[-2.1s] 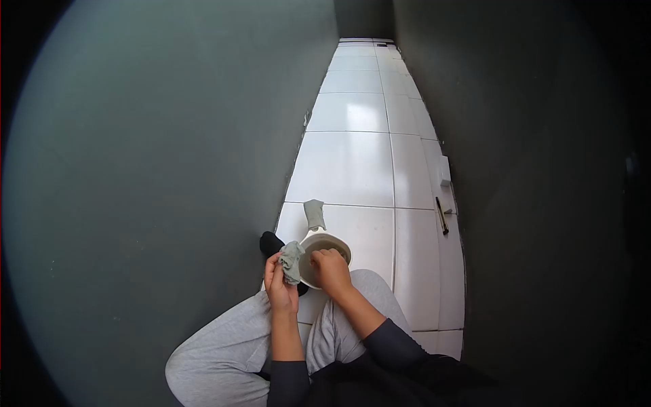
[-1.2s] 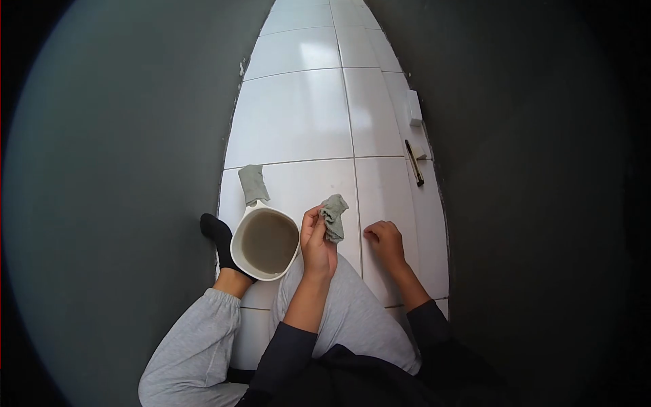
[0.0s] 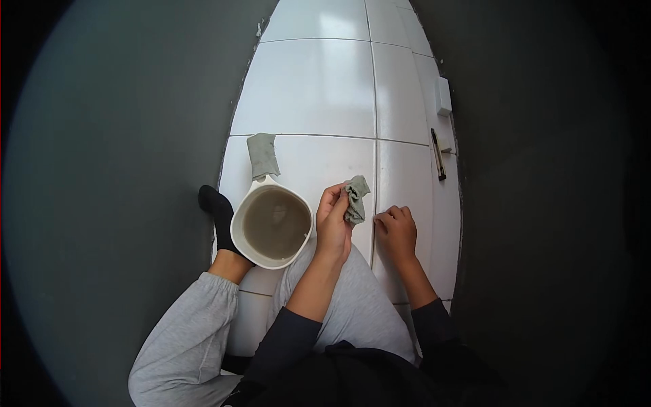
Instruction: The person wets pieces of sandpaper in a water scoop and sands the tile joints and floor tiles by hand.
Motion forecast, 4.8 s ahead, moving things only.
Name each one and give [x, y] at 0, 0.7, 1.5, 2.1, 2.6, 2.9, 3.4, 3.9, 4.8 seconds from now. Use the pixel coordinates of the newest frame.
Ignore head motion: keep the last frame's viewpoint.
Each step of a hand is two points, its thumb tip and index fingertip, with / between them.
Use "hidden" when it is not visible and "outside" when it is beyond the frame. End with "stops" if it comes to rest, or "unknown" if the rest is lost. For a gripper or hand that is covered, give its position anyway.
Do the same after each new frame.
tiny sandpaper scrap: [378, 221] [379, 202] [382, 182] [381, 183] [380, 191] [380, 167] [382, 158] [382, 153] [380, 141]
right hand: [379, 222]/[379, 219] [380, 205]/[380, 203] [382, 182]/[381, 180] [381, 180]/[380, 178] [381, 187]/[381, 186] [381, 168]/[382, 167] [382, 155]/[383, 154] [382, 152]/[381, 152] [383, 142]/[382, 142]

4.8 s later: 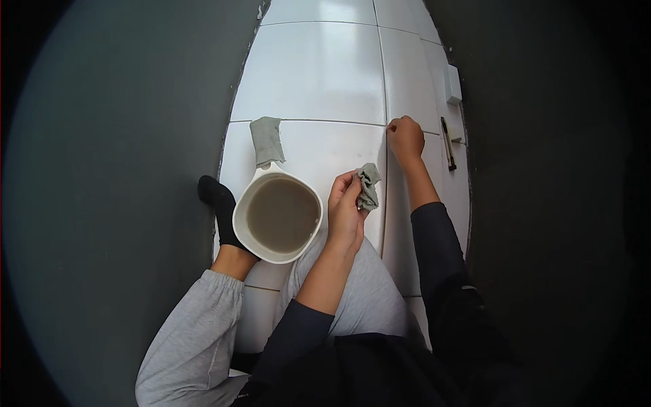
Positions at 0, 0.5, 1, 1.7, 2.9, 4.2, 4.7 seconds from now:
tiny sandpaper scrap: [391, 127] [391, 203] [392, 169] [392, 144] [392, 145] hidden hidden
right hand: [394, 128]/[393, 129] [393, 201]/[391, 200] [392, 170]/[392, 168] [391, 147]/[391, 146] [390, 147]/[391, 146] [385, 177]/[389, 163] [381, 180]/[389, 167]

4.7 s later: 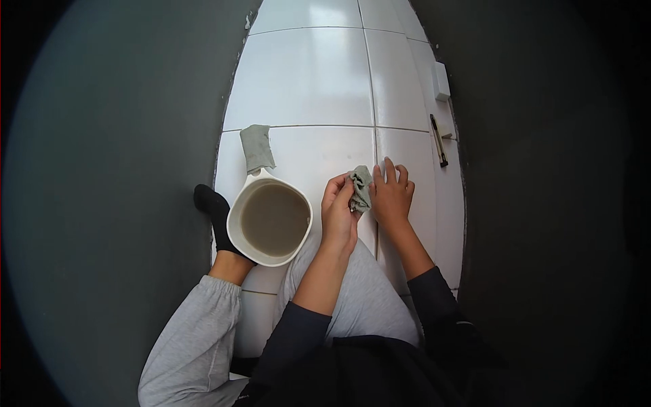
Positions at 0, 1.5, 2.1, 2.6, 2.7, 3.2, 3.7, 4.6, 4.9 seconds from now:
right hand: [371, 180]/[379, 167] [371, 179]/[378, 166] [368, 196]/[377, 171] [365, 201]/[373, 170] [361, 210]/[368, 177] [363, 200]/[372, 165] [362, 191]/[373, 155] [356, 155]/[372, 122] [358, 165]/[372, 131]

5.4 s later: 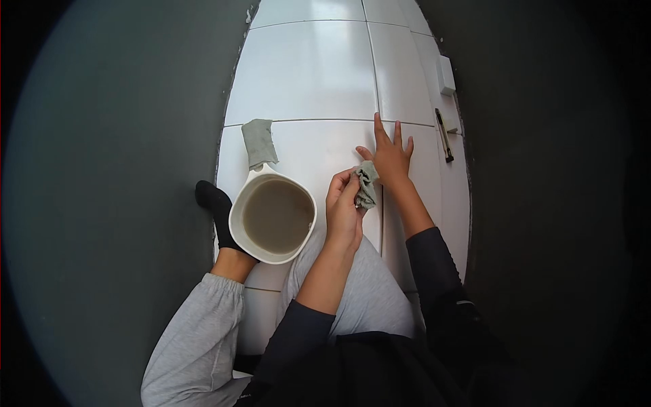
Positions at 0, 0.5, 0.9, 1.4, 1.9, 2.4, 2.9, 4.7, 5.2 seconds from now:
crumpled grey-green cloth: [366, 184] [362, 183] [361, 185] [359, 193] [358, 192] [359, 191] [359, 191] hidden [354, 190]
left hand: [352, 176]/[357, 171] [349, 175]/[353, 169] [347, 177]/[350, 170] [345, 185]/[346, 179] [347, 183]/[350, 178] unknown
right hand: [360, 150]/[378, 116] [366, 200]/[381, 161] [363, 219]/[382, 182] [363, 231]/[383, 194] [360, 227]/[376, 191] [359, 227]/[373, 192] [363, 237]/[380, 201] unknown

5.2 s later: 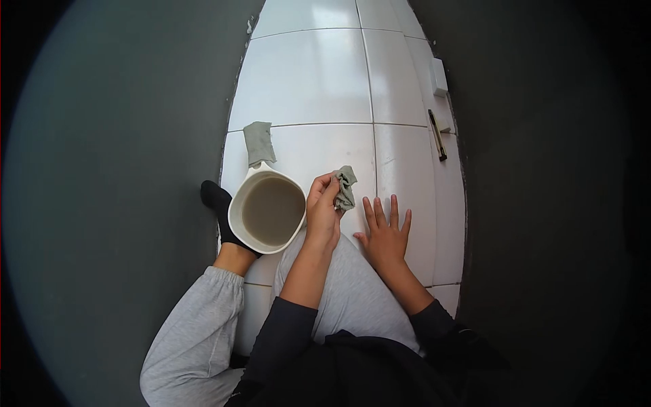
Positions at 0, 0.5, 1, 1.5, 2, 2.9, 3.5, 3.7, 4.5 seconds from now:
right hand: [356, 234]/[366, 198] [363, 227]/[381, 199] [361, 226]/[378, 197] [363, 221]/[379, 195] [360, 240]/[378, 209] [357, 229]/[378, 197] [359, 230]/[378, 197] [359, 235]/[377, 202] [380, 228]/[384, 210]

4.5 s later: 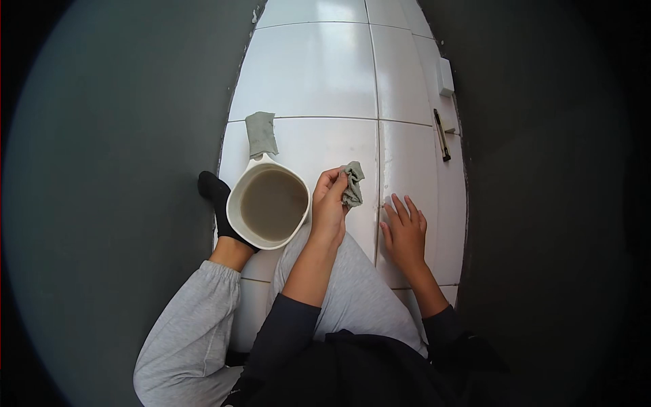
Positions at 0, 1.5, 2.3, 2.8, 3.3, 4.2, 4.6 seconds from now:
crumpled grey-green cloth: hidden [340, 183] [288, 202] stops
folded grey-green sheet: [261, 133] [261, 133] [250, 129] [251, 126] [253, 128] [255, 119] [258, 120]
right hand: [382, 226]/[387, 208] [386, 181]/[383, 167] [258, 129]/[250, 127] [261, 122]/[256, 128] [263, 116]/[264, 117] [258, 148]/[259, 143] [257, 148]/[260, 144]

